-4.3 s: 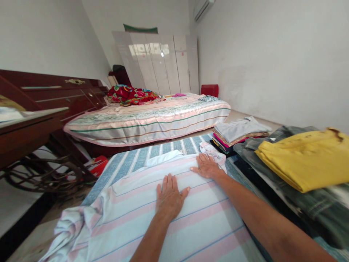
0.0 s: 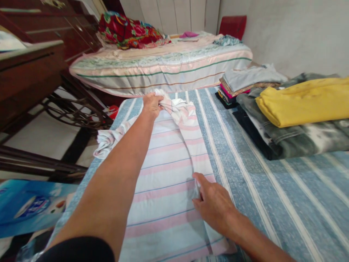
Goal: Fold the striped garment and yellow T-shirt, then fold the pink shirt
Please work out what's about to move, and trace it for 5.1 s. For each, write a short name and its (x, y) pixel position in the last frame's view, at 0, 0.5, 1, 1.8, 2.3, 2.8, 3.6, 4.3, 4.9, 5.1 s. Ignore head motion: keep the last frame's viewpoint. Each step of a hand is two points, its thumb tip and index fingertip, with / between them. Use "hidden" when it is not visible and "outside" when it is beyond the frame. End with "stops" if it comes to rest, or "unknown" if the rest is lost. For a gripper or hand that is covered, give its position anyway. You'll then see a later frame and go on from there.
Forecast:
pink and pale blue striped shirt: (164, 173) (166, 171) (161, 161) (153, 146) (163, 142) (165, 143) (164, 142) (165, 139) stops
left hand: (164, 101)/(160, 97) (162, 112)/(157, 110) unknown
right hand: (199, 199)/(194, 177) (195, 218)/(190, 212) (196, 232)/(191, 196) (178, 162)/(183, 143) (180, 124)/(179, 123) (176, 127)/(179, 121) stops

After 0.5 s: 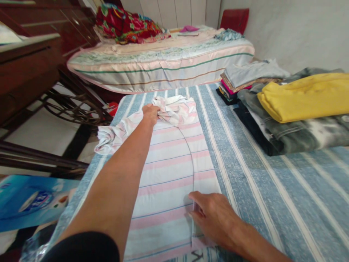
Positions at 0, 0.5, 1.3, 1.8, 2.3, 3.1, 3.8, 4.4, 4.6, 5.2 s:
pink and pale blue striped shirt: (166, 166) (161, 156) (153, 142) (163, 138) (165, 139) (164, 138) (165, 135) (166, 136) (167, 136) (165, 138)
right hand: (195, 211)/(190, 206) (196, 224)/(192, 190) (178, 157)/(183, 139) (180, 120)/(179, 118) (176, 123)/(179, 117) stops

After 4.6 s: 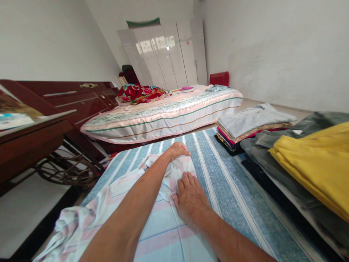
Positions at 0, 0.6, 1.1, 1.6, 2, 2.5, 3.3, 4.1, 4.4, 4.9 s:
pink and pale blue striped shirt: (161, 218) (159, 220) (160, 220) (161, 220) (164, 220) (161, 219) (162, 220) (156, 227) (155, 230) (157, 231)
left hand: (192, 154)/(187, 151) (187, 153)/(190, 147) (185, 155)/(190, 146) (186, 155)/(189, 144) (187, 155)/(184, 146) (181, 158)/(182, 150) (178, 159)/(180, 154) (169, 186)/(160, 188) (159, 183)/(156, 188) (160, 188)/(153, 188)

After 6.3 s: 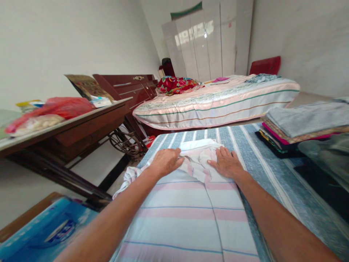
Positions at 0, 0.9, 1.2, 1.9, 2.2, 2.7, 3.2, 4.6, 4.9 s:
pink and pale blue striped shirt: (188, 200) (189, 202) (190, 214) (178, 227) (177, 219) (178, 215) (182, 210) stops
left hand: (182, 159)/(179, 157) (177, 173)/(185, 166) (205, 182)/(207, 177) (175, 191)/(179, 188) (158, 199)/(160, 191) (162, 191)/(167, 187) (170, 173)/(172, 171) (122, 194)/(129, 194) (160, 203)/(164, 196)

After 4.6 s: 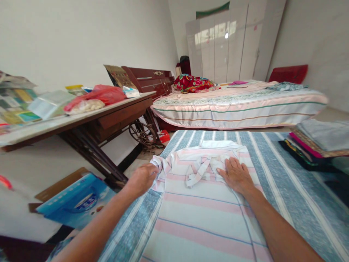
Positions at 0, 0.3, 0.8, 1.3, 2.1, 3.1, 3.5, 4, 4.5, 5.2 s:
left hand: (154, 175)/(158, 177) (186, 189)/(189, 184) (186, 160)/(189, 159) (178, 174)/(178, 176) (195, 178)/(198, 177) (213, 159)/(209, 157) (210, 156)/(209, 154) (212, 161)/(213, 161) (217, 185)/(217, 185) (220, 193)/(221, 195)

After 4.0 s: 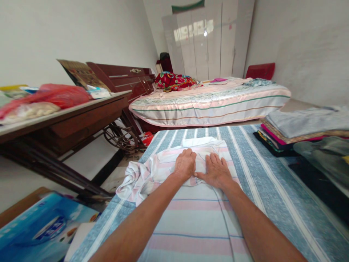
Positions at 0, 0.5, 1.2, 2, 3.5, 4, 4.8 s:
pink and pale blue striped shirt: (189, 200) (188, 205) (189, 203) (189, 200) (178, 219) (180, 225) (178, 227)
left hand: (193, 161)/(194, 161) (198, 186)/(198, 186) (201, 194)/(202, 196) (202, 165)/(204, 159) (165, 191)/(163, 178) (150, 203)/(147, 204) (122, 200)/(131, 199)

